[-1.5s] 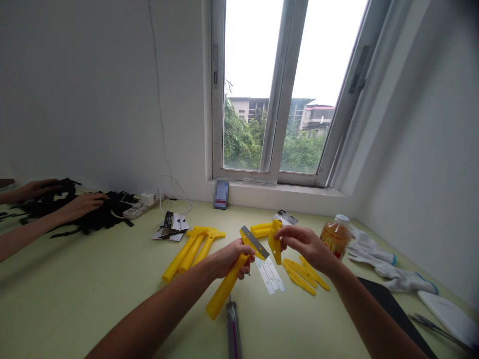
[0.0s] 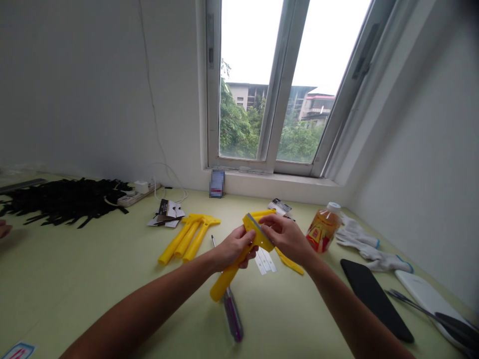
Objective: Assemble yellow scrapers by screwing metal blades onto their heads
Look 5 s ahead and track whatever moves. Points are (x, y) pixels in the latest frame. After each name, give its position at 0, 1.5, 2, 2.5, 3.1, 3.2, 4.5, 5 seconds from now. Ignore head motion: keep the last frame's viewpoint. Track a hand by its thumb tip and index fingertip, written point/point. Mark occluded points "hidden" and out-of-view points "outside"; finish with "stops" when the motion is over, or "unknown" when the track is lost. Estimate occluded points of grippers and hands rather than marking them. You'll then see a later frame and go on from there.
yellow scraper with metal blade: (237, 261) (236, 262) (234, 267) (237, 260) (234, 269) (238, 265) (233, 268) (235, 271)
left hand: (258, 229)/(258, 233) (260, 232)/(260, 247) (264, 235)/(261, 240) (260, 229)/(260, 237) (260, 229)/(259, 238) (260, 229)/(259, 238) (258, 226)/(255, 239) (260, 230)/(259, 242)

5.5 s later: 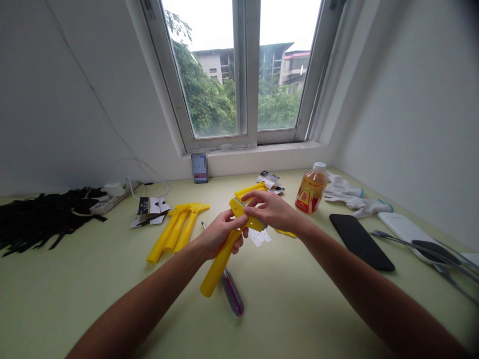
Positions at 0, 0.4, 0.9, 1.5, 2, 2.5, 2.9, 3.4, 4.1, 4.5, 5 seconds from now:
yellow scraper with metal blade: (226, 250) (224, 248) (223, 248) (221, 250) (225, 246) (223, 243) (222, 242) (220, 242) (220, 243) (216, 244) (215, 244)
left hand: (248, 215)/(247, 217) (250, 215)/(247, 217) (248, 212)/(246, 218) (249, 216)/(249, 221) (256, 228)/(252, 226) (255, 229)/(251, 225) (254, 227)/(250, 227) (252, 223)/(247, 233) (252, 223)/(246, 234) (248, 217)/(242, 232) (245, 214)/(242, 228)
right hand: (245, 209)/(241, 204) (244, 208)/(246, 211) (243, 208)/(245, 212) (244, 208)/(241, 209) (248, 216)/(245, 217) (251, 217)/(250, 221) (252, 217)/(253, 219) (250, 215)/(250, 218) (250, 216)/(251, 219) (249, 214)/(242, 201) (249, 215)/(243, 195)

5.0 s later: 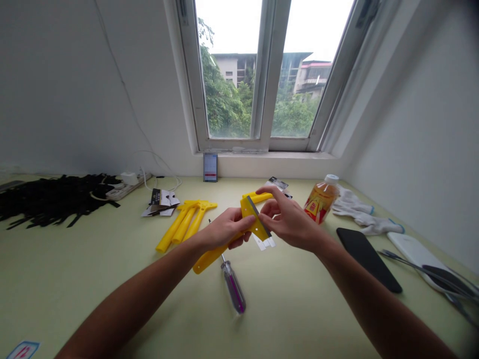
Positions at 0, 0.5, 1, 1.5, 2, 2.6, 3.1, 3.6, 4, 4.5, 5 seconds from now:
yellow scraper with metal blade: (226, 240) (227, 241) (208, 217) (213, 221) (215, 224) (227, 241) (230, 246) (226, 254) (221, 247) stops
yellow clamp plate: (254, 219) (254, 216) (224, 190) (231, 195) (236, 199) (250, 212) (252, 216) (257, 228) (253, 222) stops
left hand: (257, 216)/(252, 229) (256, 214)/(251, 225) (228, 186)/(225, 194) (232, 192)/(230, 199) (240, 199)/(236, 208) (257, 214)/(250, 223) (261, 217)/(253, 230) (263, 227)/(254, 239) (258, 221)/(254, 229) stops
right hand: (260, 217)/(256, 198) (261, 211)/(259, 196) (248, 231)/(246, 231) (244, 236)/(242, 238) (260, 212)/(263, 209) (256, 211)/(261, 212) (253, 211)/(262, 210) (249, 216)/(250, 205) (253, 211)/(252, 203) (255, 210)/(254, 198) (249, 216)/(250, 199)

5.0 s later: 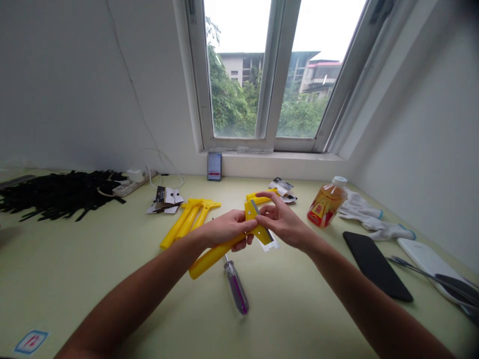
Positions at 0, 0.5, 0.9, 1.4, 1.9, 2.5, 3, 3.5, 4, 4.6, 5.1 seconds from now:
yellow scraper with metal blade: (224, 246) (240, 227) (235, 225) (237, 226) (236, 223) (230, 215) (219, 216) (220, 219) (224, 219) (223, 222) (225, 223)
yellow clamp plate: (258, 222) (259, 217) (255, 216) (258, 216) (257, 216) (251, 205) (236, 190) (234, 188) (235, 188) (237, 189) (241, 190)
left hand: (262, 221)/(256, 232) (256, 228)/(258, 204) (247, 222)/(254, 207) (249, 223)/(258, 207) (245, 220)/(261, 209) (238, 211)/(252, 198) (240, 199)/(238, 196) (241, 200)/(238, 194) (241, 199)/(237, 195) (243, 200)/(240, 196) (245, 203)/(243, 197)
right hand: (255, 217)/(255, 199) (259, 208)/(262, 193) (255, 208)/(259, 196) (257, 206)/(260, 196) (258, 207)/(261, 195) (262, 205)/(261, 197) (245, 233)/(240, 229) (253, 240)/(246, 238) (253, 246)/(250, 246) (257, 246)/(251, 241) (269, 210)/(262, 210)

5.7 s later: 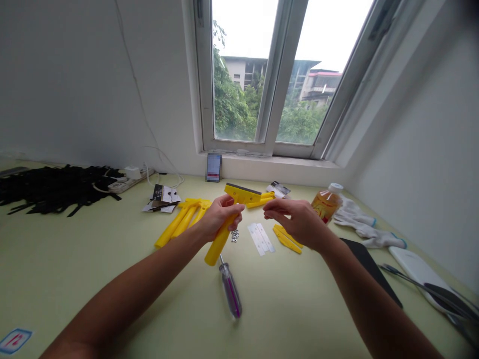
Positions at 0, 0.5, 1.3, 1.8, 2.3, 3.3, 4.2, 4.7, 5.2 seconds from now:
yellow scraper with metal blade: (225, 228) (232, 237) (234, 242) (235, 244) (232, 244) (235, 248) (234, 246) (218, 220) (208, 210)
yellow clamp plate: (242, 195) (250, 201) (252, 204) (255, 207) (254, 208) (252, 208) (247, 209) (220, 187) (207, 178)
purple-handled screwdriver: (226, 275) (226, 275) (226, 275) (226, 275) (226, 275) (226, 275) (226, 275) (226, 275) (250, 209)
small screw: hidden (265, 208) (263, 209) hidden hidden (259, 211) (255, 213) (227, 187) (215, 177)
left hand: (247, 208)/(245, 203) (257, 215)/(256, 209) (258, 219)/(259, 215) (259, 222)/(260, 219) (259, 222)/(260, 217) (259, 221)/(257, 215) (256, 219)/(250, 214) (231, 194)/(221, 192) (218, 185)/(210, 183)
right hand: (269, 212)/(265, 212) (271, 212)/(266, 213) (266, 211)/(267, 209) (267, 212)/(276, 199) (265, 214)/(271, 199) (262, 209)/(265, 198) (258, 211)/(260, 202) (225, 275)/(227, 243) (266, 216)/(266, 204)

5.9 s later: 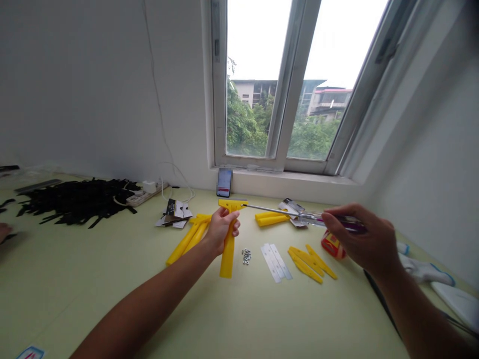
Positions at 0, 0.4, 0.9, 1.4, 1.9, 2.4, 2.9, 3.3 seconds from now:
right hand: (321, 217)/(327, 218) (319, 216)/(324, 218) (323, 214)/(326, 217) (323, 214)/(328, 219) (335, 206)/(340, 221) (341, 207)/(343, 219) (337, 209)/(343, 223) (343, 214)/(352, 222)

